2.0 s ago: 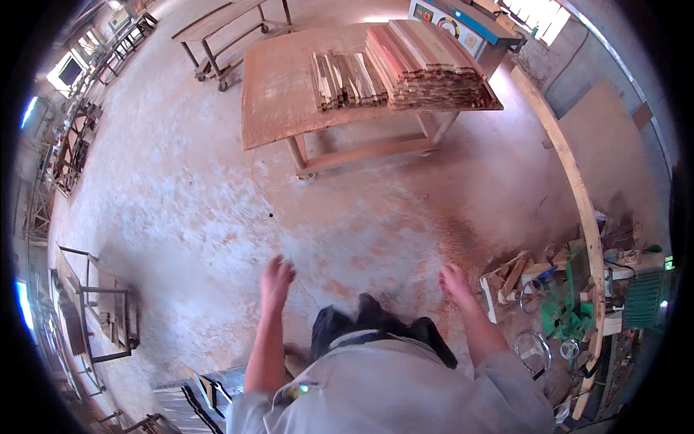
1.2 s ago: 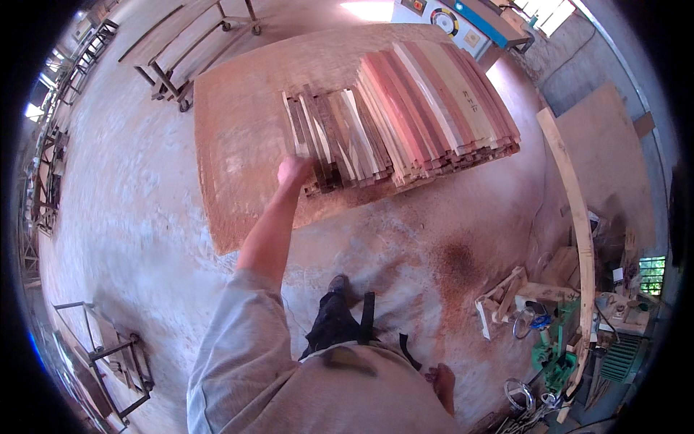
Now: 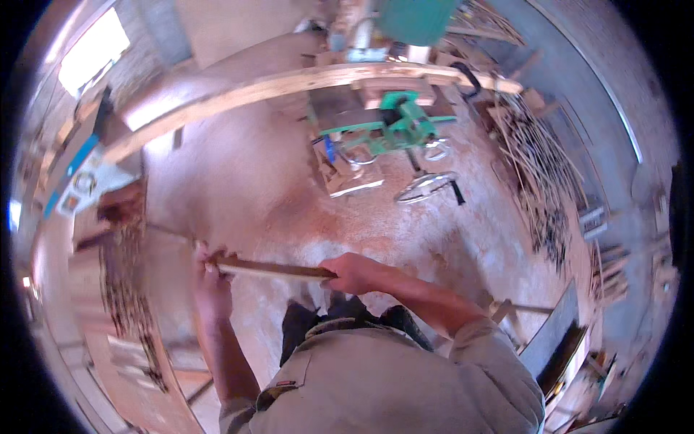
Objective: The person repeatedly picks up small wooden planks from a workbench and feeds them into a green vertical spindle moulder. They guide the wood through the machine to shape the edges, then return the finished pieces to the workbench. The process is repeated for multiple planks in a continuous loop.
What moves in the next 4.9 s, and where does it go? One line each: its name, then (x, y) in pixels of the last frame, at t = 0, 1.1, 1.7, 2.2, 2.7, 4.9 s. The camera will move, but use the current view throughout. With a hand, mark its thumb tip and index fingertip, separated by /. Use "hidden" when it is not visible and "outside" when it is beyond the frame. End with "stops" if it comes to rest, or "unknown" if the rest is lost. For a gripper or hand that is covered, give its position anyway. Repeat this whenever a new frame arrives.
light brown wooden plank: (271, 269) (330, 82) (384, 74) (390, 69) (376, 65) (382, 67)
metal vise clamp lever: hidden (443, 131) (443, 131) (443, 131) (377, 133) (385, 132)
left hand: (213, 264)/(207, 245) (268, 102)/(271, 104) (328, 91)/(325, 94) (343, 89)/(341, 95) (345, 91)/(345, 97) (341, 93)/(338, 93)
right hand: (326, 285)/(322, 275) (457, 203)/(450, 209) (473, 187)/(466, 191) (469, 148)/(457, 152) (354, 117)/(364, 130) (623, 101)/(610, 101)

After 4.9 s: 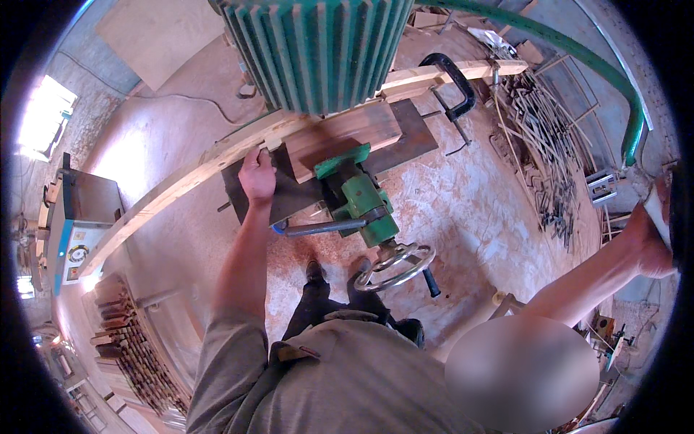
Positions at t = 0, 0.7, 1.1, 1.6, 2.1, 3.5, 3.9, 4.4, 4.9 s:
light brown wooden plank: (298, 126) (294, 127) (296, 127) (296, 126) (294, 125) (309, 120) (302, 125) (310, 122) (233, 170)
long green feed lever with white grip: (631, 146) (610, 174) (594, 188) (577, 194) (564, 199) hidden hidden hidden hidden
metal vise clamp lever: (323, 227) (323, 227) (323, 227) (323, 227) (323, 227) (323, 227) (317, 226) (409, 192) (409, 192)
left hand: (265, 152)/(264, 150) (266, 152)/(266, 149) (264, 152)/(264, 150) (266, 152)/(265, 148) (265, 152)/(264, 148) (268, 150)/(268, 147) (266, 153)/(269, 150) (271, 141)/(275, 145) (179, 198)/(186, 199)

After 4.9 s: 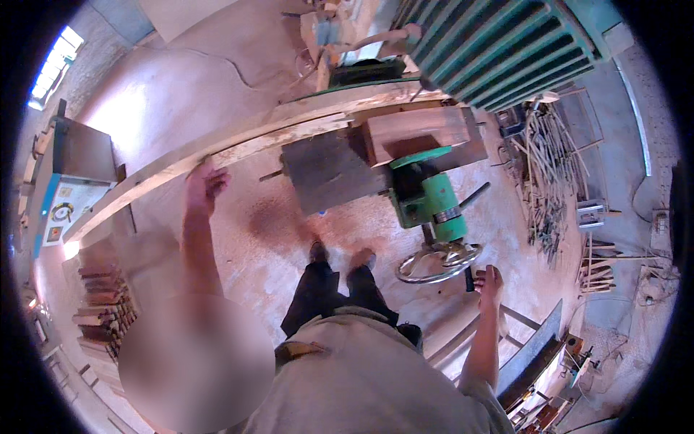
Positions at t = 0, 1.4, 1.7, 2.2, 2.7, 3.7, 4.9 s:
light brown wooden plank: (280, 137) (454, 424) (455, 430) (488, 426) (486, 422) hidden hidden
dark brown wooden plank: hidden hidden hidden hidden hidden outside (167, 420)
left hand: (209, 159)/(215, 161) (452, 411)/(461, 412) (454, 420)/(457, 417) (477, 422)/(481, 420) (478, 418)/(481, 415) outside (184, 402)/(188, 403)
right hand: (490, 267)/(485, 267) (459, 417)/(455, 411) outside/(429, 430) outside (368, 428)/(366, 422) (330, 401)/(331, 393) (332, 359)/(336, 360)

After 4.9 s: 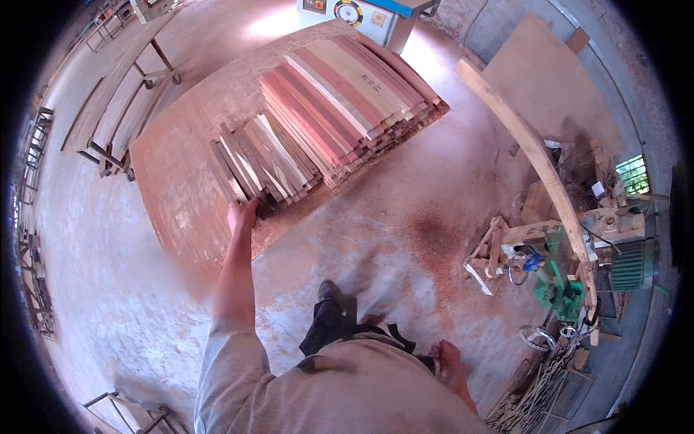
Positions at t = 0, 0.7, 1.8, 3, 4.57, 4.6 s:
dark brown wooden plank: (226, 174) (448, 247) (576, 237) (581, 255) (588, 258) (587, 259)
left hand: (254, 201)/(246, 206) (432, 299)/(433, 292) (549, 204)/(549, 206) (559, 229)/(556, 230) (564, 245)/(561, 246) (564, 246)/(560, 246)
right hand: (443, 340)/(439, 344) (426, 292)/(430, 274) (548, 343)/(543, 343) (546, 351)/(540, 351) (588, 308)/(583, 306) (590, 298)/(584, 298)

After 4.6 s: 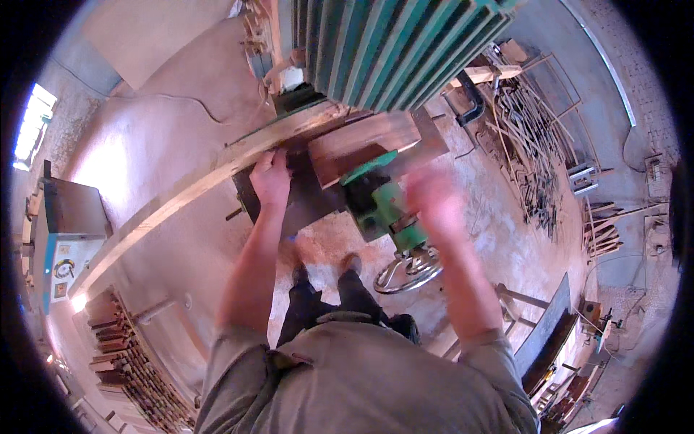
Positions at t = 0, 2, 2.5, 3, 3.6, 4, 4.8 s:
long green feed lever with white grip: hidden hidden (632, 165) (620, 172) (604, 186) (596, 191) (580, 199)
metal vise clamp lever: (418, 206) (358, 234) stops

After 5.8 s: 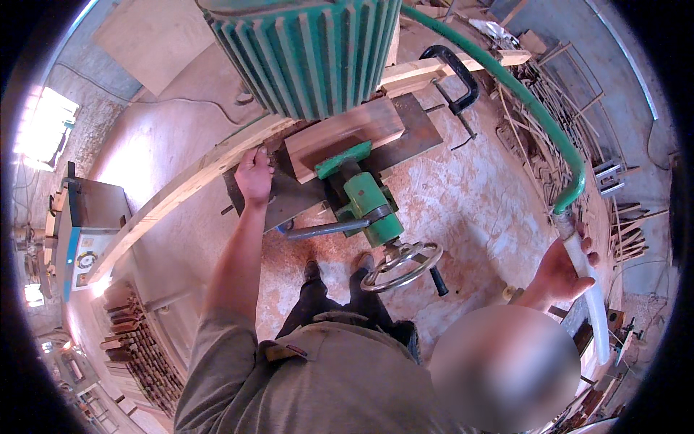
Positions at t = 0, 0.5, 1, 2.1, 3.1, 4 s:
dark brown wooden plank: (288, 131) (293, 128) (305, 124) (268, 152) (442, 366) outside
long green feed lever with white grip: (565, 201) (579, 194) hidden hidden hidden hidden
left hand: (263, 149)/(265, 151) (263, 143)/(265, 147) (269, 141)/(272, 144) (219, 178)/(225, 180) (371, 343)/(376, 342) outside
right hand: (589, 287)/(595, 258) (612, 280)/(611, 254) (607, 26)/outside (490, 246)/(485, 246) (425, 389)/(429, 367) outside

